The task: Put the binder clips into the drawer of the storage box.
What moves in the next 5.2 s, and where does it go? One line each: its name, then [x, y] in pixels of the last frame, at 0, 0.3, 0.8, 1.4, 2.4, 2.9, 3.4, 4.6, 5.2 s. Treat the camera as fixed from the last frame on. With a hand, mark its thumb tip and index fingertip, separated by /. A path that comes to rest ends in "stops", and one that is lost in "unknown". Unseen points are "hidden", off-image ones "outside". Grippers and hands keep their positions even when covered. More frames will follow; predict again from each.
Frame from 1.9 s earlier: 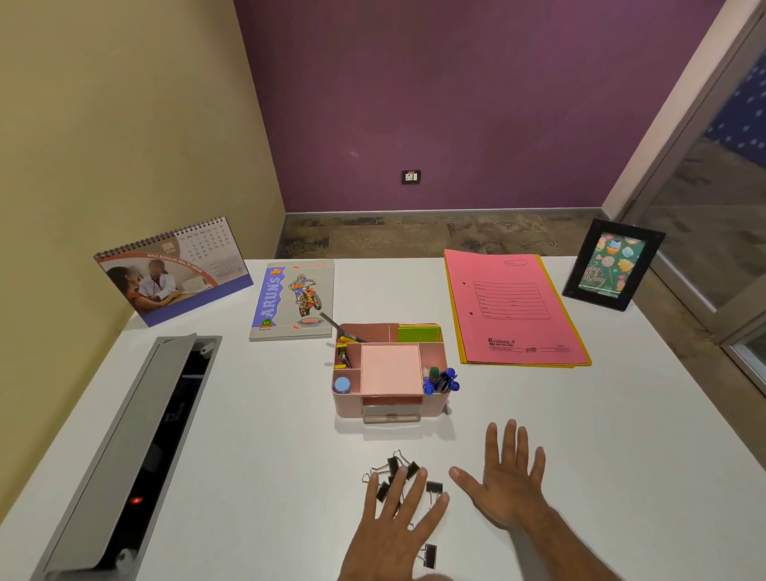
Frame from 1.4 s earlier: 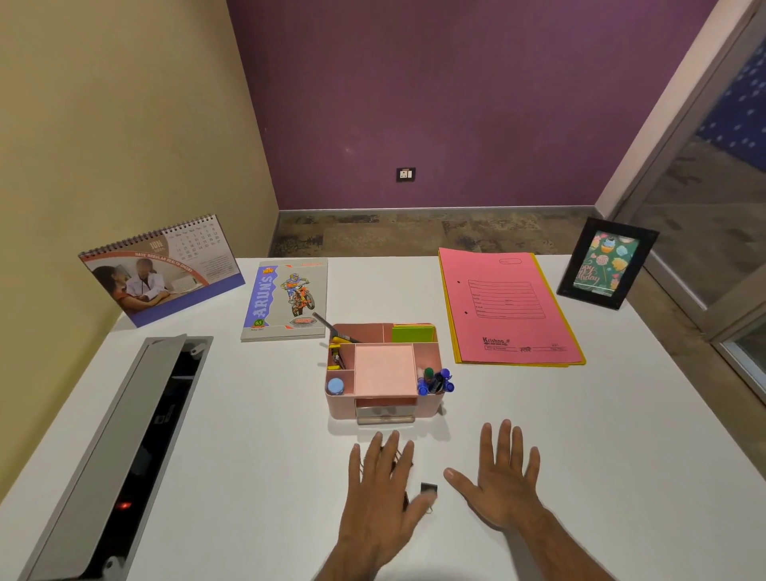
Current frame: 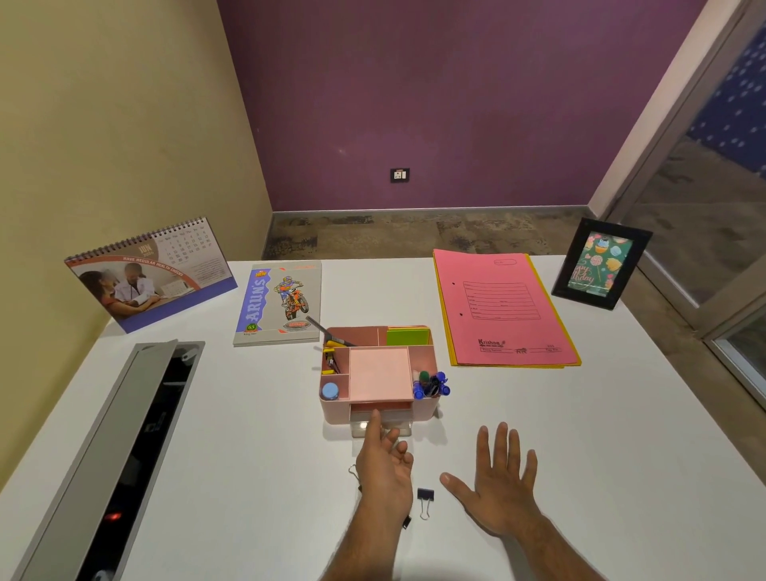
black binder clip: [425, 495] [425, 495] [425, 506] [395, 507] hidden hidden hidden hidden hidden
black binder clip: [401, 468] [401, 468] [401, 468] hidden [416, 487] [401, 438] hidden hidden hidden
black binder clip: [406, 521] [406, 521] [406, 521] [406, 521] [406, 521] [406, 521] [396, 533] [380, 426] hidden
left hand: [381, 413]/[392, 422] [385, 426]/[396, 436] [341, 440]/[385, 463] [412, 486]/[418, 472] [380, 408]/[381, 403] [402, 422]/[400, 422] [386, 402]/[383, 385] [382, 418]/[387, 408] [372, 416]/[383, 408]
right hand: [443, 471]/[489, 429] [443, 477]/[483, 444] [416, 492]/[434, 483] [403, 462]/[409, 467] [417, 494]/[419, 495] [397, 451]/[406, 434] [385, 533]/[400, 508] [405, 462]/[406, 459] [397, 488]/[384, 477]

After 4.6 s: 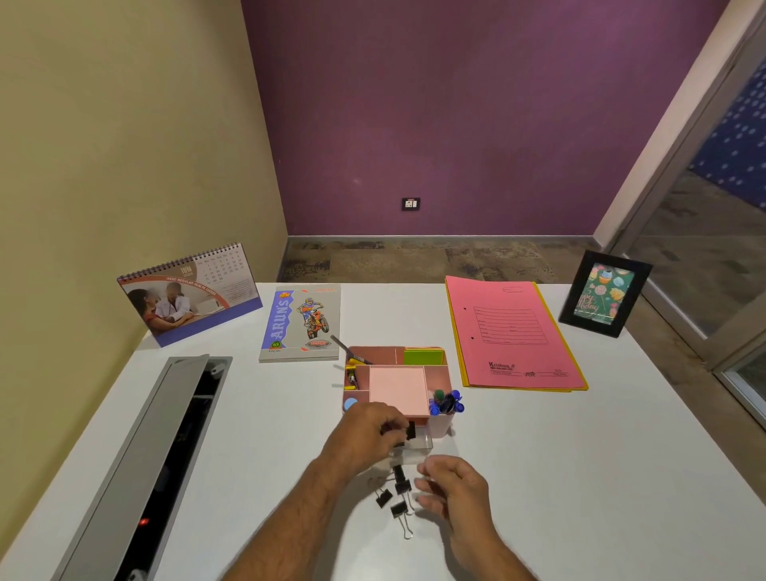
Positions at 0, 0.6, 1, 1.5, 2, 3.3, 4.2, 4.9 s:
black binder clip: [399, 473] [399, 473] [399, 473] [399, 473] [399, 473] hidden hidden [421, 491]
black binder clip: [403, 486] [404, 486] [416, 488] [432, 490] [421, 447] hidden hidden hidden
black binder clip: [399, 509] [399, 509] [399, 509] [399, 509] [399, 509] [420, 464] [395, 423] hidden
left hand: [402, 432]/[406, 422] [391, 431]/[402, 423] [398, 424]/[404, 417] [414, 441]/[416, 434] [427, 455]/[429, 439] [404, 460]/[426, 433] [396, 418]/[390, 411] [403, 431]/[407, 422]
right hand: [423, 474]/[423, 472] [414, 501]/[401, 491] [415, 486]/[422, 494] [423, 503]/[419, 493] [426, 453]/[438, 448] [420, 476]/[424, 471] [416, 516]/[395, 461] [417, 506]/[415, 492]

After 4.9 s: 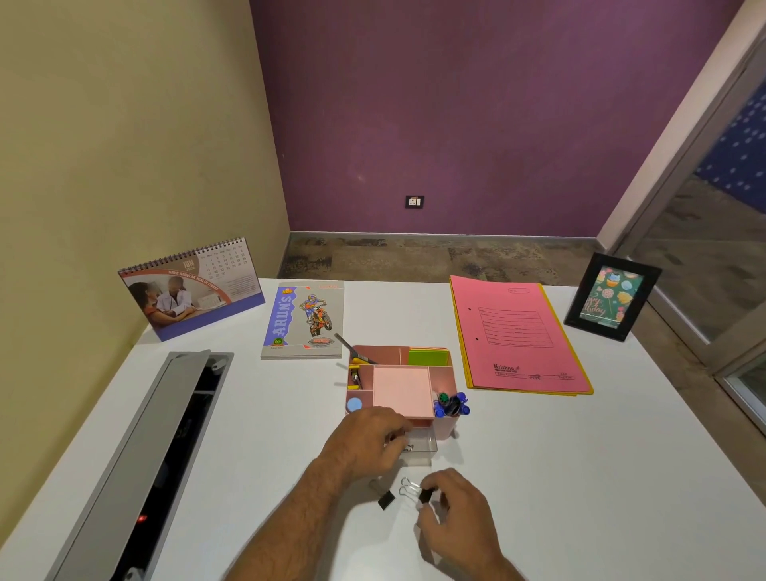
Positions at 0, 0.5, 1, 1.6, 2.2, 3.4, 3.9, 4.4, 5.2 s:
clear plastic drawer: [413, 442] [413, 442] [413, 442] [413, 442] [413, 442] [417, 434] [414, 423] [403, 420] [403, 420]
black binder clip: [425, 495] [419, 434] [418, 429] [416, 429] hidden hidden hidden hidden hidden
black binder clip: [387, 500] [387, 500] [384, 505] [405, 495] [416, 428] hidden hidden hidden hidden
left hand: [407, 433]/[411, 424] [409, 421]/[405, 423] [392, 437]/[406, 428] [411, 421]/[411, 419] [408, 421]/[410, 418] [416, 439]/[413, 408] [405, 416]/[406, 401] [376, 396]/[360, 380] [356, 394]/[360, 383]
right hand: [421, 510]/[419, 495] [411, 466]/[425, 446] [383, 516]/[384, 494] [400, 508]/[404, 497] [425, 450]/[431, 447] [437, 504]/[468, 469] [436, 506]/[467, 462] [480, 447]/[476, 445] [463, 397]/[449, 392]

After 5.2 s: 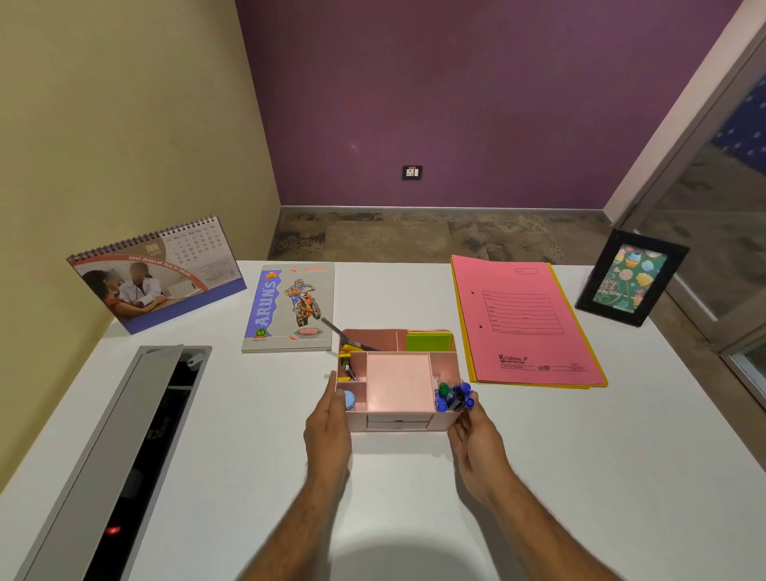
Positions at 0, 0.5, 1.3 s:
pink desk organizer storage box: [399, 382] [398, 304] [398, 289]
left hand: [346, 396]/[350, 382] [347, 307]/[349, 298] [355, 285]/[358, 281]
right hand: [466, 398]/[451, 391] [464, 307]/[443, 308] [460, 295]/[443, 300]

